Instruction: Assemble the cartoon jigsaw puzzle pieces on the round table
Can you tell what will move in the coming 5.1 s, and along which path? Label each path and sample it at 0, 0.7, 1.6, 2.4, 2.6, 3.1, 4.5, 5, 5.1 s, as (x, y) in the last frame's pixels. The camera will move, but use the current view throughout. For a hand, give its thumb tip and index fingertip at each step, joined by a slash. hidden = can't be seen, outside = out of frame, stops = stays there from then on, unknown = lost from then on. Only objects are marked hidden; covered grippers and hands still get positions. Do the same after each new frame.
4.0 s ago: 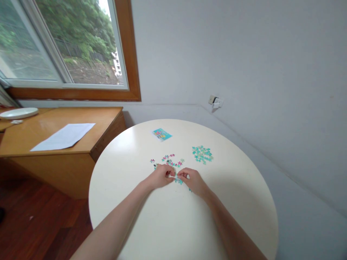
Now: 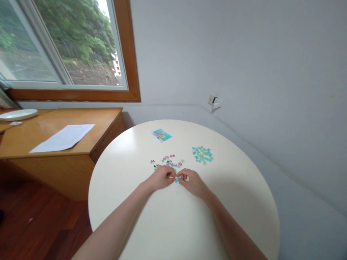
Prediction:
left hand: (172, 178)/(174, 180) (171, 178)/(174, 181) (175, 180)/(175, 183) (175, 177)/(172, 180) (174, 175)/(173, 179) (172, 170)/(171, 174) (162, 166)/(162, 167) stops
right hand: (180, 179)/(176, 179) (179, 179)/(176, 179) (180, 178)/(176, 180) (180, 174)/(176, 175) (179, 174)/(176, 174) (178, 174)/(175, 176) (187, 165)/(186, 168) stops

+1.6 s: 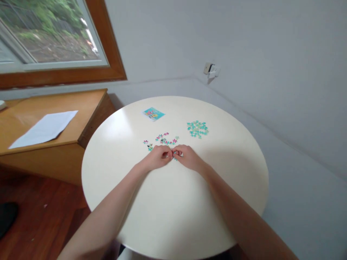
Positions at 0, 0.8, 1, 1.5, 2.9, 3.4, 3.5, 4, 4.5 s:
left hand: (169, 158)/(169, 161) (169, 155)/(167, 159) (168, 153)/(167, 157) (166, 149)/(165, 152) (156, 146)/(156, 147) (154, 147)/(155, 147) (154, 146)/(155, 147) (152, 146)/(155, 145) (156, 147)/(159, 147)
right hand: (175, 156)/(170, 158) (174, 152)/(171, 153) (173, 152)/(170, 152) (172, 152)/(169, 154) (180, 142)/(180, 146) (182, 141)/(181, 144) (182, 141)/(181, 144) (184, 146)/(180, 146) (185, 161)/(181, 151)

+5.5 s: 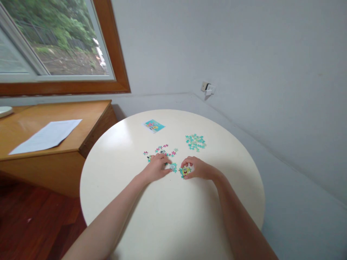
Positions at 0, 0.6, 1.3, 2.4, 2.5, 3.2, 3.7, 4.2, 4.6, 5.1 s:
yellow SpongeBob puzzle section: (185, 172) (185, 171) (184, 173) (181, 174) stops
right hand: (185, 179)/(182, 170) (185, 178)/(182, 168) (183, 181)/(180, 170) (180, 183)/(178, 173) (180, 183)/(177, 173) (179, 183)/(178, 173) (179, 184)/(177, 173) (178, 179)/(177, 172) (178, 173)/(178, 170) (178, 173)/(178, 171)

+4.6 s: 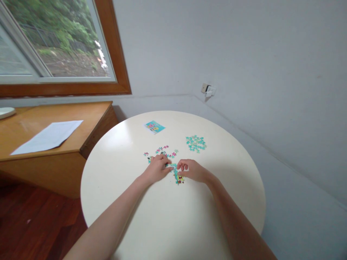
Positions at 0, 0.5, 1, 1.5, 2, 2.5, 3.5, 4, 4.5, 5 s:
teal and blue puzzle section: (173, 167) (174, 167) (173, 167) (174, 168) (173, 168) (172, 171) (171, 174) stops
yellow SpongeBob puzzle section: (180, 178) (180, 177) (180, 178) (180, 178) (179, 178) (177, 181) (174, 187) stops
left hand: (172, 168)/(172, 165) (172, 171)/(172, 165) (173, 171)/(172, 164) (171, 168)/(172, 165) (170, 168)/(172, 164) (172, 174)/(176, 169) (171, 168)/(172, 174) (168, 166)/(171, 170) (166, 165)/(168, 170) (166, 163)/(168, 167)
right hand: (179, 174)/(178, 171) (178, 174)/(178, 173) (178, 174)/(178, 173) (177, 177)/(178, 173) (177, 180)/(178, 173) (175, 185)/(176, 176) (175, 170)/(176, 172) (174, 166)/(176, 168) stops

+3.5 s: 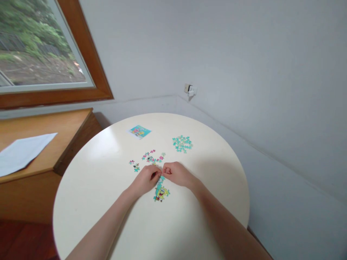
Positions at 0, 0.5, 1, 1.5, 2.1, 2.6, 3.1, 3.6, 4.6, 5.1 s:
left hand: (159, 173)/(160, 180) (156, 171)/(159, 175) (154, 170)/(156, 176) (153, 169)/(156, 172) (141, 159)/(144, 160) (140, 161)/(141, 163) (146, 164)/(150, 167) (155, 169)/(154, 166) (151, 171)/(155, 171) (152, 168)/(156, 167)
right hand: (163, 174)/(164, 177) (162, 170)/(165, 172) (163, 171)/(165, 173) (163, 171)/(165, 173) (160, 187)/(158, 180) (160, 176)/(158, 175) (162, 171)/(157, 171) stops

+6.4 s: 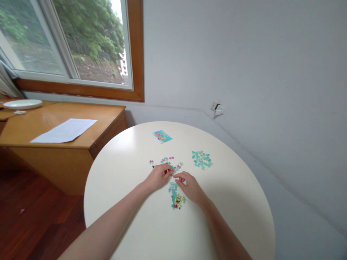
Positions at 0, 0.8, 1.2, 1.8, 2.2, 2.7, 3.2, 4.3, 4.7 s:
small pink and teal puzzle piece: (172, 173) (174, 179) (175, 180) (174, 177) (173, 191) (172, 197) (172, 200) stops
left hand: (169, 173)/(174, 174) (170, 179)/(175, 182) (171, 180)/(175, 182) (171, 178)/(175, 180) (175, 189)/(175, 190) (176, 198)/(174, 196) (174, 198)/(174, 198) (171, 199)/(173, 201) (170, 199)/(172, 200)
right hand: (177, 179)/(173, 178) (178, 180)/(174, 182) (178, 180)/(174, 180) (177, 180)/(174, 180) (178, 181)/(173, 180) (172, 190)/(171, 181) stops

